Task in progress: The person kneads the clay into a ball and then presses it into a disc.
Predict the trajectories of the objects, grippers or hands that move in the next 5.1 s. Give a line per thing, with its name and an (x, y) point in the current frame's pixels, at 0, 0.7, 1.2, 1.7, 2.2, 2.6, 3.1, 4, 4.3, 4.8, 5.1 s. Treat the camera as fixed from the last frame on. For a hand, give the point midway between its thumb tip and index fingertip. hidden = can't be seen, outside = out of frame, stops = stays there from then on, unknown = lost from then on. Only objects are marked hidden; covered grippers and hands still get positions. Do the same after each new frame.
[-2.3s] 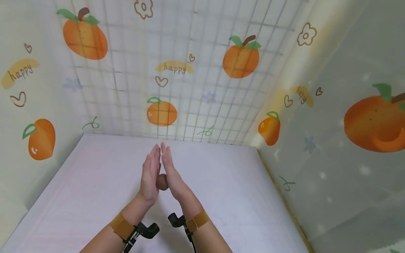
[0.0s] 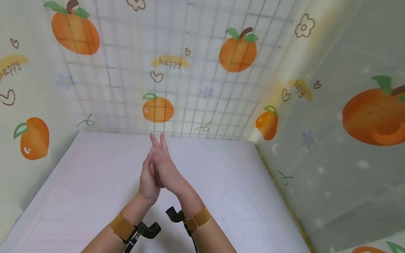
left hand: (167, 145) (166, 145) (162, 138) (168, 145) (162, 139) (168, 144) (163, 142) (167, 148) (169, 147) (163, 142) (169, 145)
right hand: (169, 140) (171, 138) (174, 143) (176, 134) (174, 143) (172, 136) (169, 145) (169, 148) (173, 143) (168, 147) (170, 142)

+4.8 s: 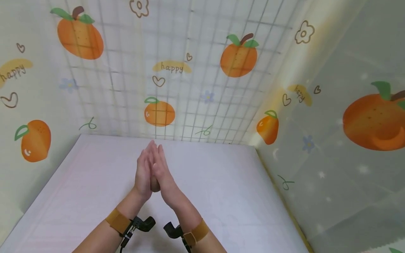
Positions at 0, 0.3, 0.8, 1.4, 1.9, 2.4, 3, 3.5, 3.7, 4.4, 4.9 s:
right hand: (169, 150) (170, 144) (164, 148) (167, 145) (171, 147) (172, 141) (168, 147) (169, 147) (165, 149) (165, 148) (168, 142)

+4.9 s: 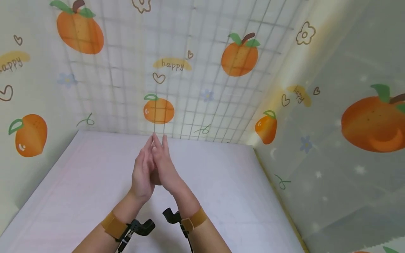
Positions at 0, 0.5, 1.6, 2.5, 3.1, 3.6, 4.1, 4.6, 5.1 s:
left hand: (163, 142) (165, 146) (162, 144) (162, 145) (160, 144) (170, 151) (160, 145) (163, 148) (166, 151)
right hand: (168, 140) (163, 140) (172, 145) (166, 149) (168, 147) (167, 144) (163, 149) (169, 146) (165, 147)

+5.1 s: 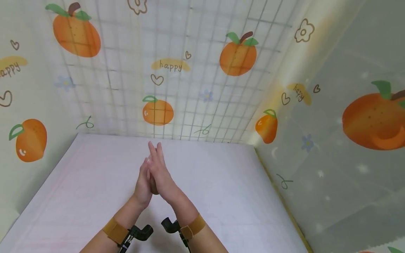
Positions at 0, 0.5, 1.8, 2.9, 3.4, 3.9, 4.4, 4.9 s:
left hand: (166, 153) (159, 147) (166, 151) (162, 149) (169, 163) (162, 150) (169, 153) (165, 148)
right hand: (164, 149) (169, 154) (169, 144) (171, 149) (164, 148) (169, 150) (170, 142) (171, 150)

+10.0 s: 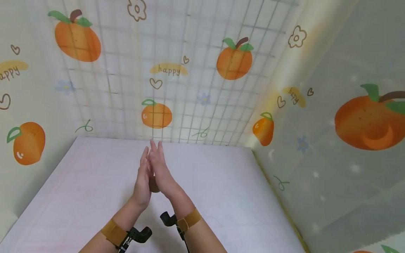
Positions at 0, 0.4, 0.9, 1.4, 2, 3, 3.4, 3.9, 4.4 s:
right hand: (167, 146) (168, 154) (169, 147) (163, 150) (168, 151) (165, 149) (172, 147) (171, 144) (167, 148)

